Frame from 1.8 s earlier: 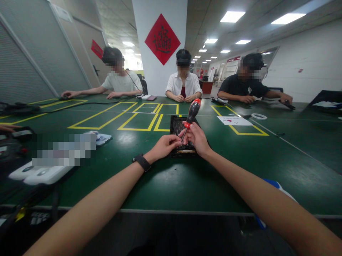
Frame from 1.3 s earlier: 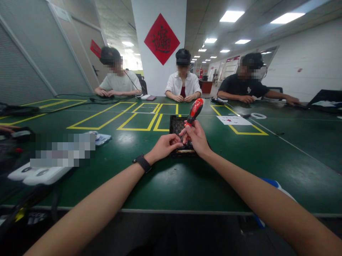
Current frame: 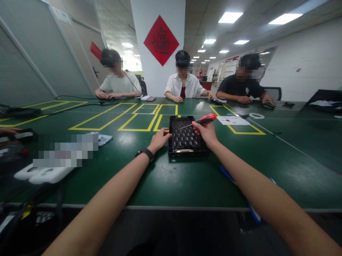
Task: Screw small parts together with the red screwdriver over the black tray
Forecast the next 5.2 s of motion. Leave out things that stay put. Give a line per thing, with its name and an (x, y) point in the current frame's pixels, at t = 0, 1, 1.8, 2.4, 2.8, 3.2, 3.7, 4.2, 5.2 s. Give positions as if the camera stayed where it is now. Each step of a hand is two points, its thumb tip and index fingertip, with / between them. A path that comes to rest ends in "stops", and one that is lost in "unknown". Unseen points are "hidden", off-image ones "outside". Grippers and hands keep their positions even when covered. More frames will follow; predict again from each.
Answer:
red and black screwdriver: (203, 120) (207, 122) (207, 122) (206, 122) (205, 119) (205, 116) (209, 117) stops
left hand: (171, 135)/(169, 130) (179, 136)/(178, 130) (178, 135)/(177, 134) (177, 135)/(177, 135) (177, 137)/(178, 137) (178, 135)/(180, 135) (185, 129)/(184, 140) (187, 130)/(188, 144) (187, 130)/(188, 145)
right hand: (195, 123)/(194, 125) (200, 123)/(199, 125) (202, 123)/(201, 125) (201, 123)/(200, 125) (199, 122)/(199, 123) (196, 118)/(197, 118) (204, 120)/(201, 123) stops

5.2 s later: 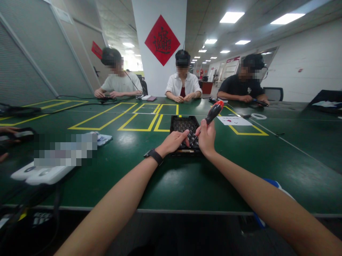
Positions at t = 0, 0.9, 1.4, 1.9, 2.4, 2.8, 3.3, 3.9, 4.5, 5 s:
red and black screwdriver: (211, 117) (217, 120) (217, 120) (217, 120) (216, 120) (215, 120) stops
left hand: (189, 131)/(189, 146) (189, 146)/(191, 146) (189, 148)/(191, 147) stops
right hand: (205, 121)/(203, 124) (214, 119)/(210, 123) (214, 119)/(209, 124) (214, 118)/(209, 124) (214, 118)/(209, 124) (213, 118)/(208, 124) stops

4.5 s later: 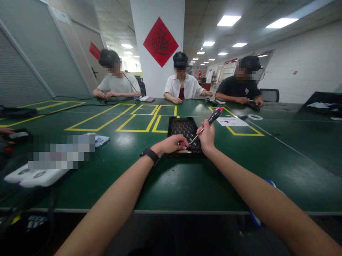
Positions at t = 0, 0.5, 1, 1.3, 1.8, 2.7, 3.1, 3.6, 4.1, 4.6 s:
red and black screwdriver: (211, 119) (210, 120) (209, 119) (202, 119) (209, 118) (213, 120) stops
left hand: (186, 148)/(188, 147) (185, 149)/(188, 147) (178, 134)/(179, 130) (168, 135)/(168, 126) (168, 133)/(170, 127) (185, 142)/(185, 141) (185, 142)/(184, 141) (184, 141)/(185, 141) (184, 142)/(183, 143) (187, 145)/(185, 143)
right hand: (208, 119)/(204, 124) (208, 120)/(203, 124) (206, 117)/(204, 120) (201, 117)/(199, 121) (205, 119)/(200, 122) (210, 121)/(205, 122) stops

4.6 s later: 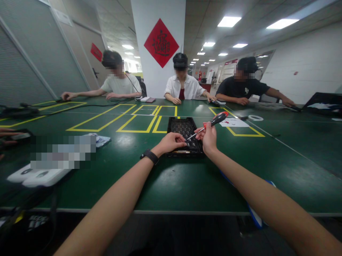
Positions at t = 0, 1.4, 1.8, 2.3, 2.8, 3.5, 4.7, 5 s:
left hand: (187, 145)/(185, 143) (184, 132)/(186, 145) (184, 132)/(186, 147) (184, 132)/(185, 148) (184, 144)/(186, 145) (185, 149)/(186, 147) stops

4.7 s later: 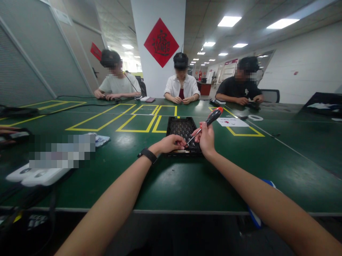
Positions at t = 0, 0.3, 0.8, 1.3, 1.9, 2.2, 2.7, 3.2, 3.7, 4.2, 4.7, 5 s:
red and black screwdriver: (209, 120) (211, 120) (211, 120) (210, 119) (210, 119) (210, 120) (210, 119) (210, 119) (211, 119) (203, 116) stops
left hand: (185, 149)/(186, 147) (185, 149)/(186, 146) (185, 149)/(186, 146) (186, 147)/(187, 145) (185, 149)/(186, 147) (185, 148)/(186, 146) (185, 149)/(186, 147) (185, 149)/(186, 147) (190, 145)/(188, 142) stops
right hand: (208, 122)/(202, 124) (208, 122)/(202, 124) (208, 122)/(203, 125) (207, 122)/(202, 124) (207, 122)/(202, 124) (207, 122)/(202, 124) (206, 122)/(202, 124) (206, 122)/(202, 124) (207, 122)/(201, 124) (202, 123)/(197, 122) stops

